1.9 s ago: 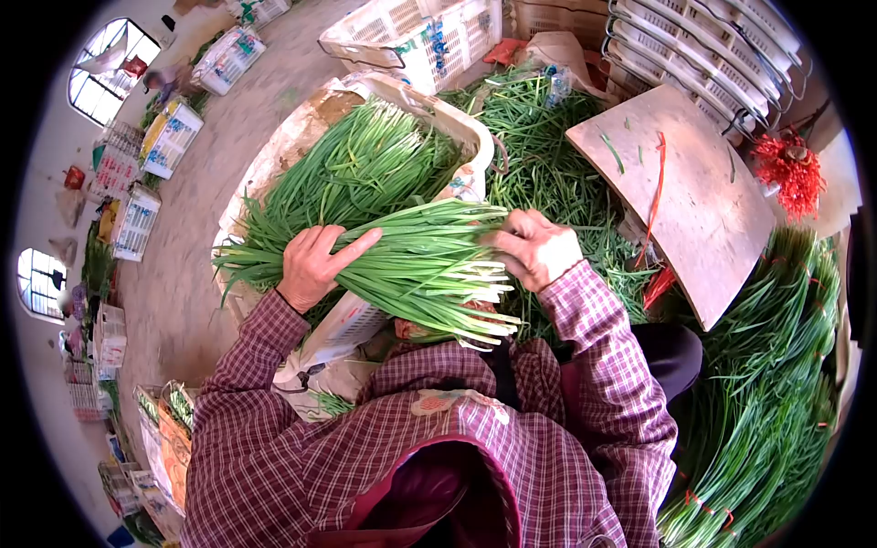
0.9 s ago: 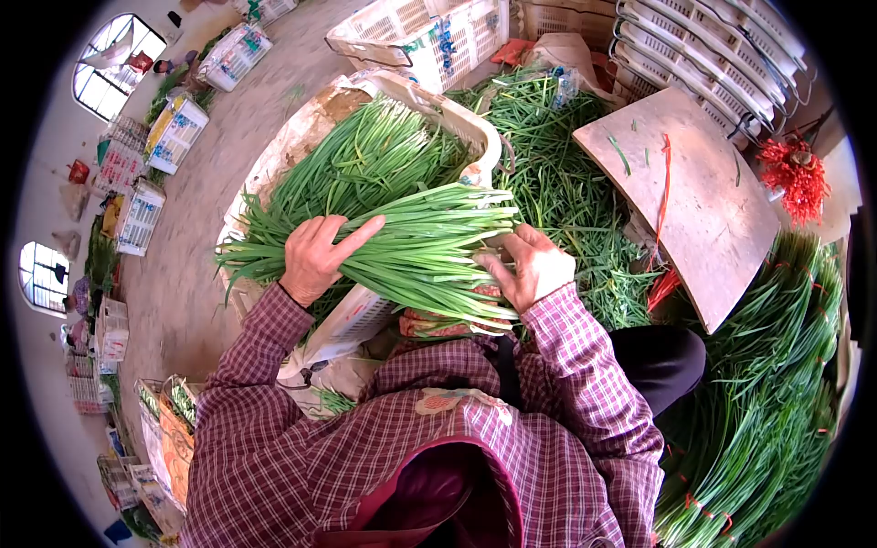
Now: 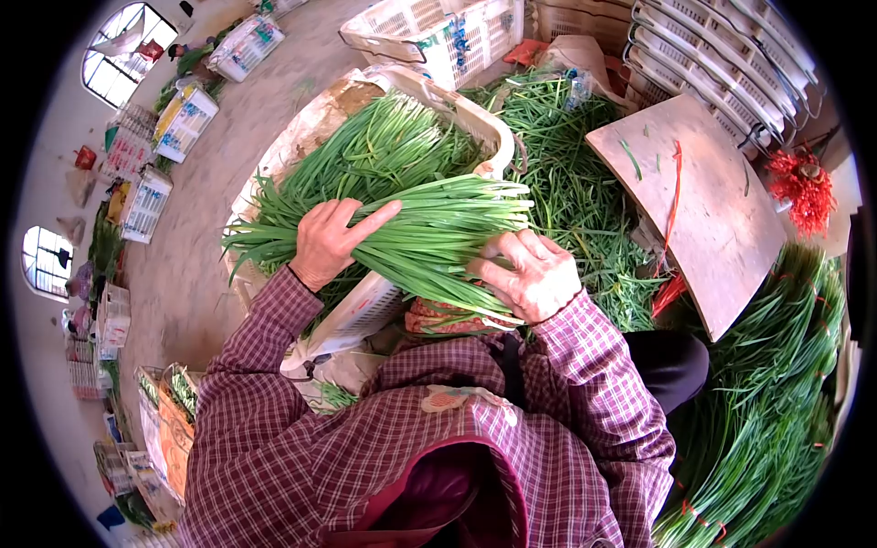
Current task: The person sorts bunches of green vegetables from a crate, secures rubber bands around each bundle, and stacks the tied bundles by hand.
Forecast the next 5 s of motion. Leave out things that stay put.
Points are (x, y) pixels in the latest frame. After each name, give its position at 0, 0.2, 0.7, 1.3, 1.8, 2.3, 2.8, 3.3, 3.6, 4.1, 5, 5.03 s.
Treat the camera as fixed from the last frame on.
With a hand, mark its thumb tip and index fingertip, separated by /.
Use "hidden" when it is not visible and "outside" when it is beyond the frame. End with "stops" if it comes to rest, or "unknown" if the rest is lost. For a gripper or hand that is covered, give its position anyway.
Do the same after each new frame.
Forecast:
bunch of green garlic chives: (404, 233) (405, 234) (408, 236) (393, 222) (411, 228) (417, 239) (397, 203) (456, 242) (467, 262) (473, 274) stops
left hand: (364, 235)/(392, 202) (360, 228)/(400, 204) (365, 228)/(408, 203) (341, 223)/(377, 186) (372, 228)/(389, 190) (385, 241)/(398, 199) (379, 263)/(381, 225) (425, 310)/(438, 277) (433, 311)/(442, 250) (438, 325)/(445, 292) stops
right hand: (491, 284)/(476, 265) (493, 280)/(477, 263) (518, 261)/(522, 253) (544, 247)/(559, 242) (471, 294)/(470, 258) (507, 269)/(507, 280) (608, 267)/(626, 256) (611, 218)/(610, 218) (632, 259)/(644, 229) (587, 186)/(582, 184) (588, 187)/(582, 180) (629, 181)/(618, 175)

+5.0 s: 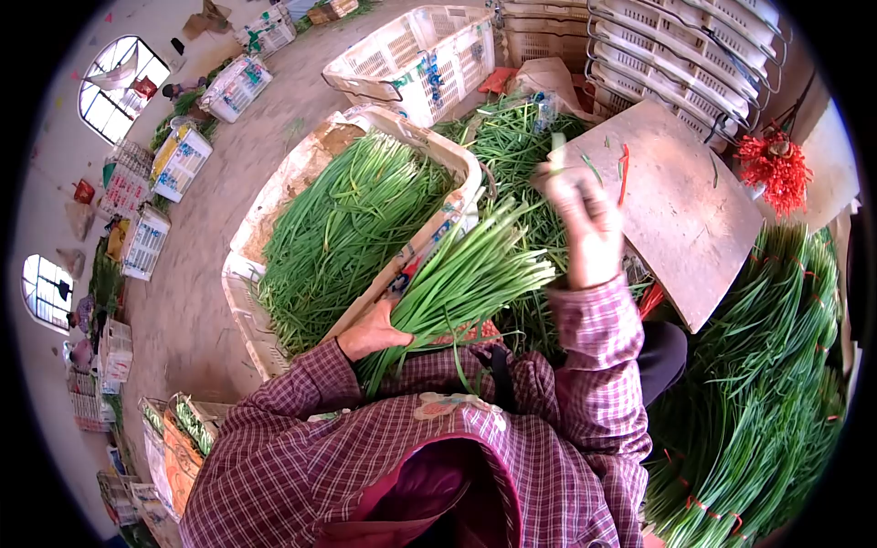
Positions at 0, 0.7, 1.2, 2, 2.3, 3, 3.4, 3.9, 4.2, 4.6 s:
bunch of green garlic chives: (449, 290) (442, 292) (439, 295) (427, 290) (424, 291) (420, 285) (411, 276) stops
red tie string: (621, 195) (621, 195) (621, 195) (621, 195) (621, 195) (621, 195) (621, 195) (621, 195) (621, 195) (544, 227)
left hand: (413, 339)/(422, 308) (412, 339)/(420, 294) (406, 341)/(415, 294) (398, 351)/(403, 284) (399, 350)/(404, 284) (391, 347)/(406, 288) (379, 345)/(399, 291) (389, 344)/(400, 291) (389, 348)/(402, 288) (383, 342)/(399, 296)
right hand: (556, 188)/(548, 184) (500, 241)/(517, 242) (565, 223)/(570, 216) (614, 212)/(628, 200) (520, 249)/(526, 244) (509, 235)/(513, 223) (648, 173)/(653, 177) (463, 241)/(473, 231) (465, 249)/(473, 240) (584, 210)/(588, 207)

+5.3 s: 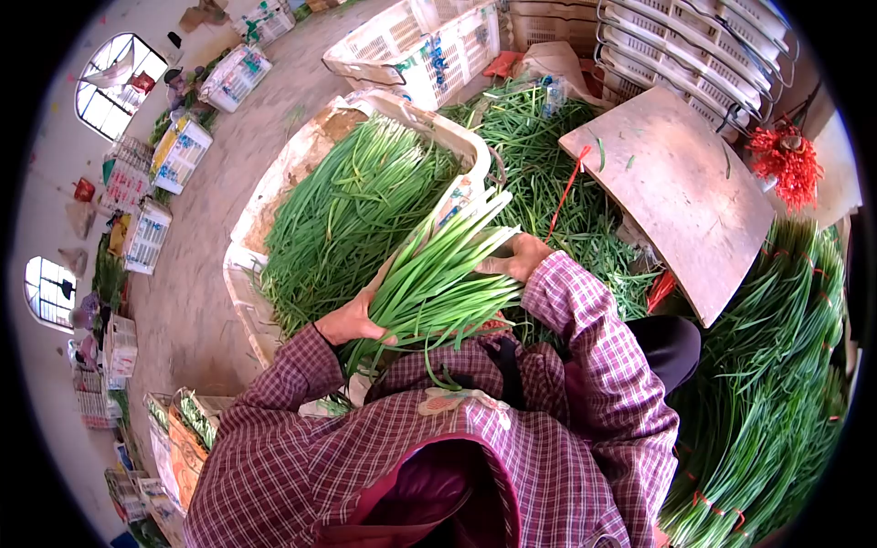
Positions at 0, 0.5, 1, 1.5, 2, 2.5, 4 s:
bunch of green garlic chives: (428, 288) (426, 281) (380, 238) (427, 232) (538, 274) (488, 269) (519, 285)
left hand: (399, 341)/(410, 283) (398, 338)/(411, 289) (363, 305)/(382, 293) (407, 303)/(432, 282) (531, 361)/(552, 338) (426, 170)/(472, 149) (479, 182)/(477, 168)
right hand: (474, 268)/(477, 250) (507, 237)/(518, 227) (578, 254)/(594, 239) (511, 207)/(510, 185) (584, 211)/(532, 208) (505, 228)/(486, 208) (570, 182)/(565, 168)

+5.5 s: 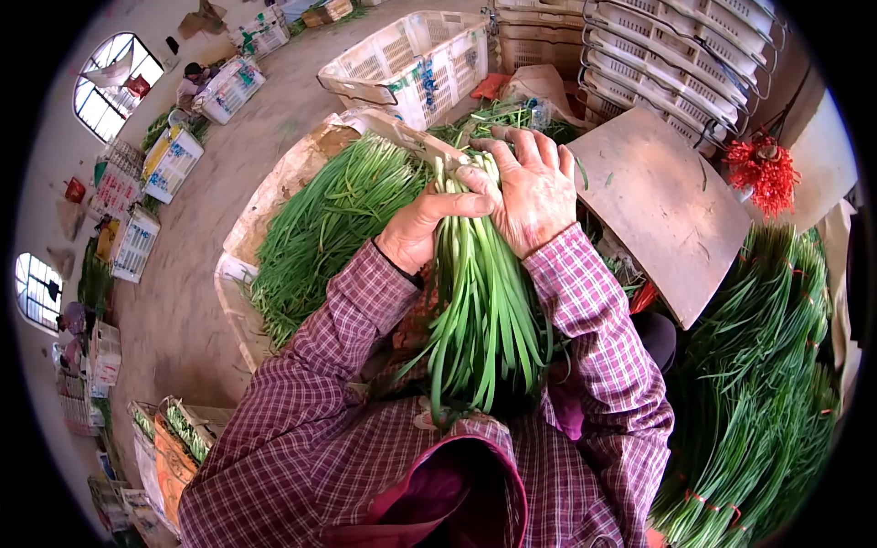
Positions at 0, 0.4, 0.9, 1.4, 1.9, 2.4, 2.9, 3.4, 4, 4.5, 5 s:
bunch of green garlic chives: (480, 281) (474, 207) (415, 94) (351, 170) (403, 270) stops
left hand: (480, 201)/(488, 173) (471, 85)/(484, 79) outside (465, 215)/(465, 208) (489, 350)/(483, 343) (483, 345)/(479, 343) (486, 349)/(482, 341) (477, 351)/(476, 348) (476, 340)/(477, 337) stops
right hand: (459, 176)/(487, 131) (462, 174)/(503, 90) (541, 237)/(547, 220) (539, 267)/(542, 257) (503, 284)/(503, 285) (483, 264)/(482, 270) (545, 275)/(553, 263) (464, 261)/(472, 265) (586, 257)/(580, 255) (469, 294)/(468, 288) (496, 283)/(495, 286)

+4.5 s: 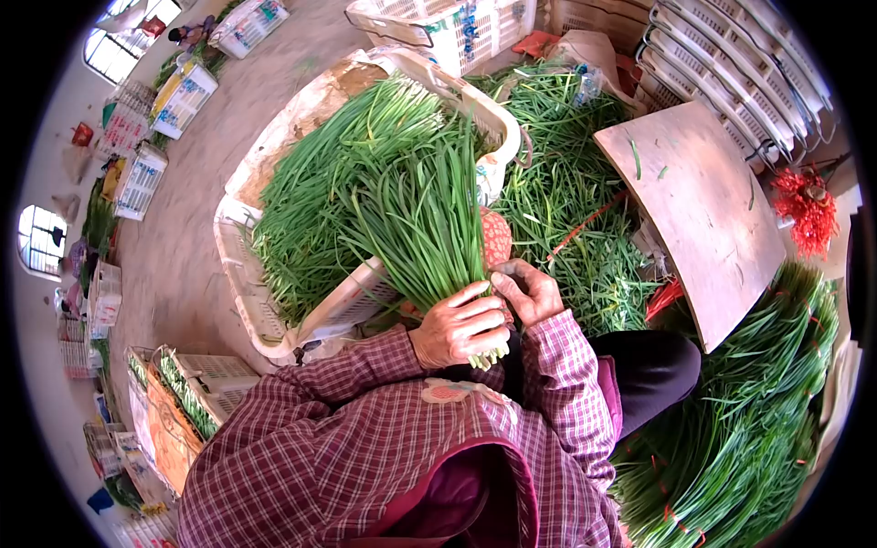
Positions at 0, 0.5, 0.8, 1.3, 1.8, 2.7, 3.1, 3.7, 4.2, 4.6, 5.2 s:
bunch of green garlic chives: (432, 236) (427, 237) (442, 240) (424, 231) (430, 233) (435, 236) (427, 235) (444, 232) (443, 230) (440, 229) (485, 224)
left hand: (497, 339)/(500, 332) (500, 335)/(500, 331) (510, 359)/(513, 353) (513, 352)/(528, 339) (522, 353)/(532, 340) (522, 357)/(534, 350) (516, 362)/(536, 349) (519, 350)/(515, 340) (517, 348)/(511, 342) (516, 349)/(511, 342) (575, 195)/(566, 182)
right hand: (498, 279)/(497, 270) (531, 273)/(530, 276) (575, 266)/(579, 254) (408, 253)/(419, 250) (436, 255)/(429, 251) (413, 184)/(413, 182) (391, 164)/(410, 161) (441, 153)/(450, 150) (499, 165)/(485, 165) (581, 184)/(563, 170) (700, 243)/(696, 228)

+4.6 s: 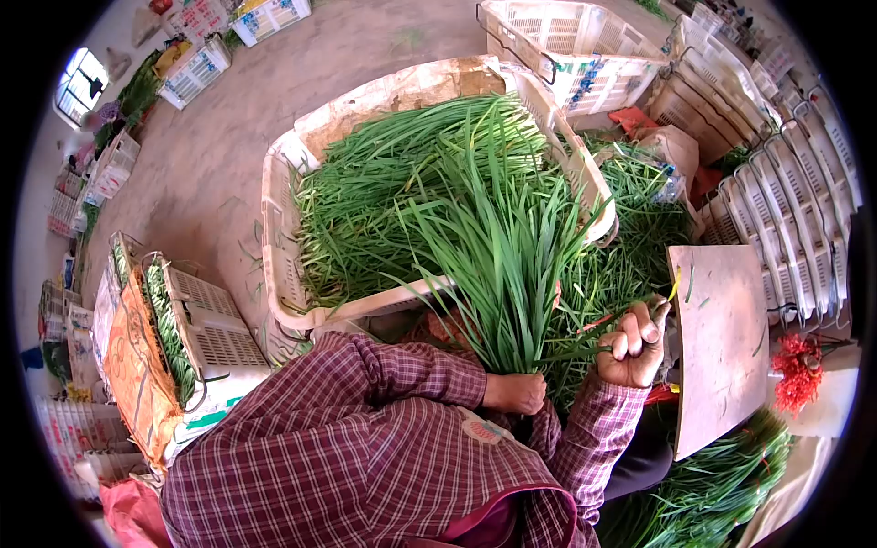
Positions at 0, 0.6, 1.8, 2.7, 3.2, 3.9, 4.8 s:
bunch of green garlic chives: (503, 267) (642, 346) (659, 226) (646, 221) (646, 232) (659, 269) (686, 382)
left hand: (527, 403)/(525, 395) (705, 355)/(707, 346) (610, 20)/(623, 32) (565, 83)/(587, 90) (576, 91)/(592, 101) (645, 107)/(651, 122) (751, 305)/(755, 278)
right hand: (671, 311)/(668, 297) (718, 380)/(719, 367) (690, 445)/(689, 440) (688, 438)/(689, 432) (686, 436)/(686, 428) (667, 419)/(666, 410) (741, 337)/(750, 327)

